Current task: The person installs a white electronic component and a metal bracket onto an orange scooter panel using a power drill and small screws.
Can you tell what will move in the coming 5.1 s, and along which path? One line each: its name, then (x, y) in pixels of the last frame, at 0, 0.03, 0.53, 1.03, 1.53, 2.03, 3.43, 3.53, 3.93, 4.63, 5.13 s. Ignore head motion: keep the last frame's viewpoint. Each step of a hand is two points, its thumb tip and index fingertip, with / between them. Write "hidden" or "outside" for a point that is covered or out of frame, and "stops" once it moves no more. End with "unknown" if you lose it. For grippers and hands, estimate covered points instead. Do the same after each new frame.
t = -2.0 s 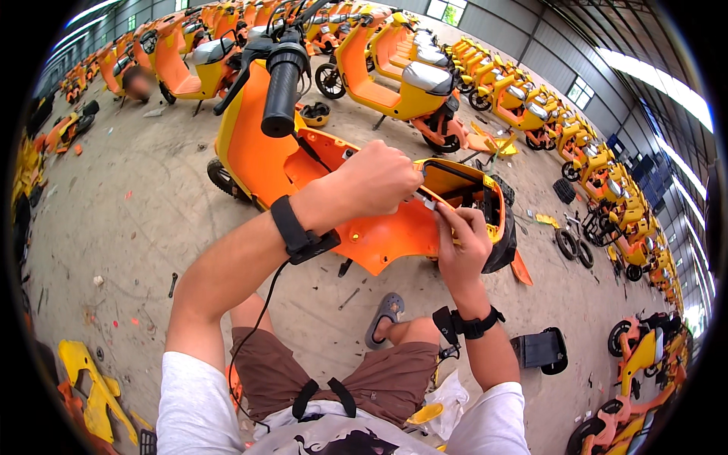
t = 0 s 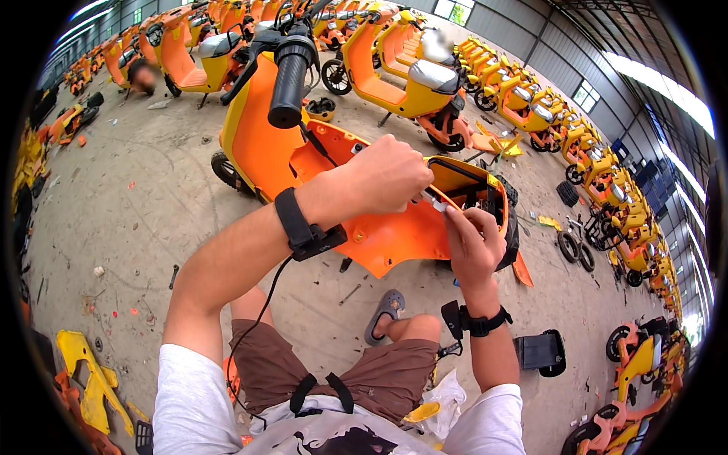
orange scooter panel with white component: (382, 233) (382, 233) (383, 233) (381, 234) (377, 236) (379, 230) (326, 200) (313, 195) (324, 216) stops
blue cordless power drill: hidden hidden hidden hidden hidden hidden (400, 427) (392, 423) (374, 424) (462, 380) (418, 277)
left hand: (409, 197)/(404, 184) (409, 197)/(403, 184) (408, 199)/(403, 186) (406, 200)/(403, 188) (402, 201)/(400, 191) (404, 201)/(408, 190) (300, 205)/(307, 188) (285, 202)/(299, 191) (288, 225)/(298, 210) (294, 219)/(297, 213) (285, 214)/(288, 207)
right hand: (450, 216)/(457, 209) (450, 216)/(456, 209) (449, 216)/(455, 208) (448, 220)/(454, 211) (449, 224)/(448, 214) (425, 222)/(439, 202) (437, 419)/(430, 420) (400, 433)/(401, 432) (379, 430)/(383, 427) (451, 395)/(457, 380) (384, 280)/(396, 266)

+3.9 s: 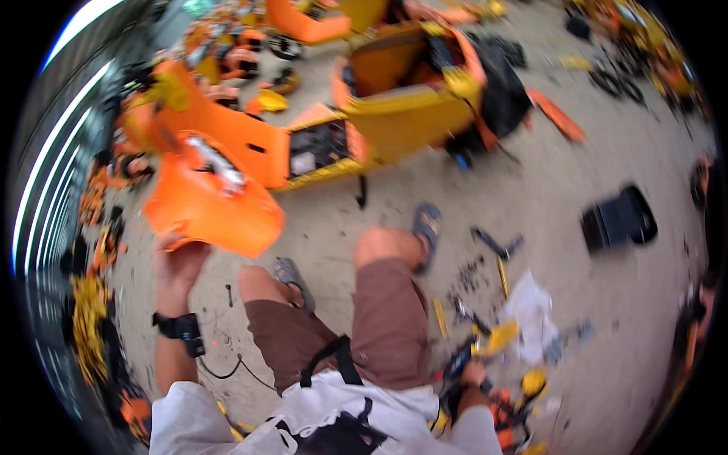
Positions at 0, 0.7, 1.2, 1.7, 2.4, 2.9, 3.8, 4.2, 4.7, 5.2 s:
orange scooter panel with white component: (212, 202) (216, 199) (218, 200) (219, 196) (226, 152) (238, 166) (236, 166) stops
blue cordless power drill: (457, 363) (494, 306) (296, 209) (271, 211) (263, 211) (248, 217) (246, 213) (253, 214) (263, 217) (271, 219)
left hand: (178, 233)/(186, 215) (196, 221)/(203, 212) (193, 220)/(199, 211) (223, 229)/(238, 206) (217, 187)/(227, 164) (224, 194)/(240, 170) (222, 203)/(231, 173) (220, 206)/(230, 172) stops
right hand: (468, 367)/(472, 362) (495, 325)/(504, 298) (286, 228)/(303, 202) (261, 233)/(271, 211) (289, 237)/(301, 227) (277, 242)/(280, 232) (279, 245)/(281, 232) (286, 249)/(288, 242) (294, 251)/(297, 250) (298, 252)/(303, 254)

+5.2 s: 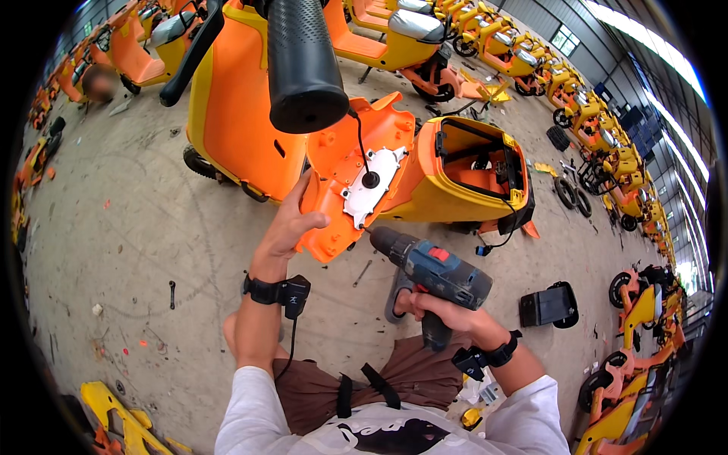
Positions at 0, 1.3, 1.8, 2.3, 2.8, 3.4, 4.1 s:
blue cordless power drill: (439, 272) (502, 217) (504, 217) (504, 219) (509, 225) stops
left hand: (325, 220)/(321, 171) (300, 227)/(308, 178) (305, 230)/(312, 181) (302, 230)/(311, 183) (301, 232)/(314, 183) (302, 234)/(314, 184) (307, 240)/(319, 186)
right hand: (413, 299)/(411, 300) (472, 246)/(465, 227) (473, 244)/(466, 230) (472, 247)/(463, 235) (476, 253)/(469, 233) (476, 253)/(470, 228) (478, 260)/(472, 254)

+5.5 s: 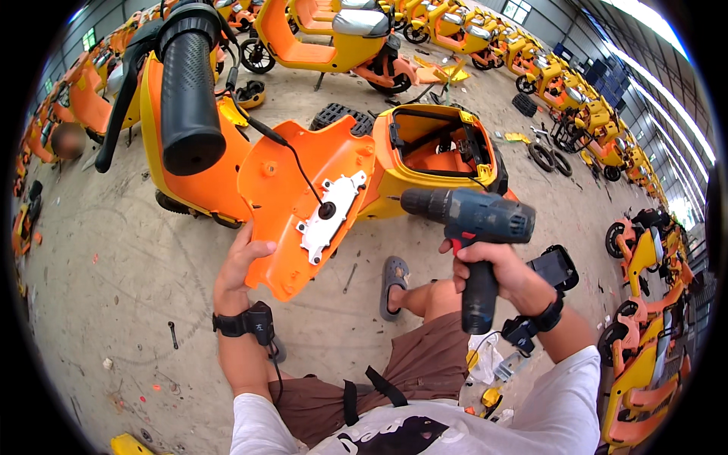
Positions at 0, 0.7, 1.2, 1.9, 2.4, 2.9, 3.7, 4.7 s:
orange scooter panel with white component: (301, 200) (300, 187) (296, 184) (301, 187) (298, 188) (296, 190) (288, 172) (308, 186)
blue cordless power drill: (478, 220) (359, 331) stops
left hand: (271, 245)/(280, 209) (275, 244)/(278, 209) (272, 242)/(275, 204) (273, 246)/(276, 203) (266, 250)/(277, 203) (268, 254)/(271, 203) (273, 240)/(264, 207) (301, 213)/(321, 208)
right hand: (462, 253)/(446, 249) (360, 345)/(369, 339) (385, 194)/(379, 190) (372, 167)/(376, 164) (381, 174)/(380, 159) (374, 171)/(376, 164) (324, 160)/(323, 180) (336, 232)/(321, 226)

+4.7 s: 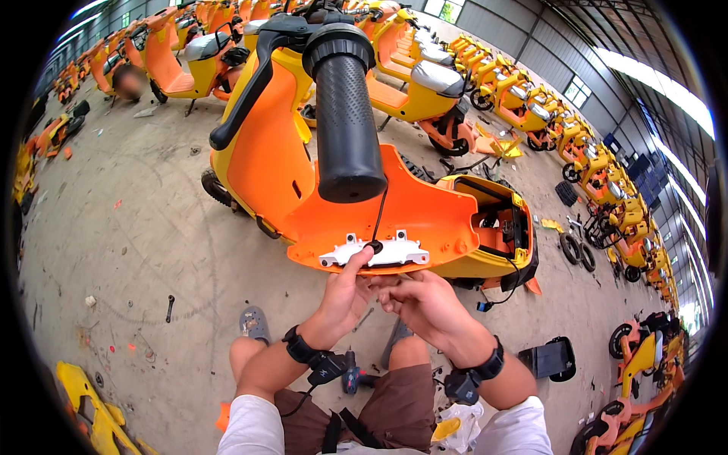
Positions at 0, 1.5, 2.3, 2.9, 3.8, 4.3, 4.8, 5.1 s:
orange scooter panel with white component: (375, 227) (335, 212) (335, 215) (332, 217) (340, 205) (323, 177) (332, 192) (340, 204)
blue cordless power drill: (353, 377) (353, 377) (353, 377) (353, 377) (353, 377) (348, 377) (350, 352) (414, 326)
left hand: (363, 250)/(380, 251) (339, 238)/(342, 224) (343, 240)/(344, 227) (340, 242)/(343, 227) (331, 240)/(336, 224) (305, 229)/(303, 197) (319, 235)/(320, 218) (335, 239)/(336, 221)
right hand: (394, 278)/(380, 268) (396, 252)/(399, 242) (397, 250)/(402, 241) (393, 252)/(400, 245) (377, 311)/(380, 306) (357, 380)/(356, 375) (349, 368)/(358, 358) (390, 350)/(392, 329)

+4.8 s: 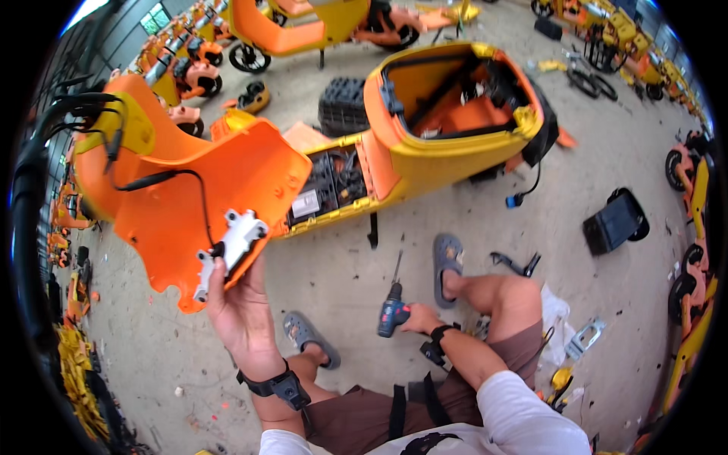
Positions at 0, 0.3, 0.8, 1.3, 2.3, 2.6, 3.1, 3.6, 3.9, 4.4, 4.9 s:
orange scooter panel with white component: (207, 207) (213, 218) (207, 231) (207, 234) (208, 236) (207, 236) (206, 236) (209, 233) (209, 231) (212, 231) (216, 230)
blue cordless power drill: (394, 313) (407, 290) (394, 360) (377, 358) (373, 357) (372, 357) (371, 359) (352, 375) (367, 363) (360, 366) (357, 367)
left hand: (217, 263)/(219, 238) (226, 260)/(229, 233) (228, 271)/(231, 242) (229, 274)/(232, 245) (230, 275)/(231, 247) (231, 275)/(232, 248) (229, 275)/(230, 248) (234, 273)/(231, 247) (232, 270)/(233, 245) (238, 271)/(241, 244) (243, 270)/(244, 244)
right hand: (402, 329)/(408, 312) (401, 321)/(397, 293) (373, 372)/(379, 366) (367, 371)/(362, 355) (363, 367)/(367, 358) (362, 367)/(365, 357) (364, 368)/(369, 353) (369, 381)/(371, 358) (393, 376)/(391, 352) (399, 366)/(399, 343) (403, 369)/(404, 332)

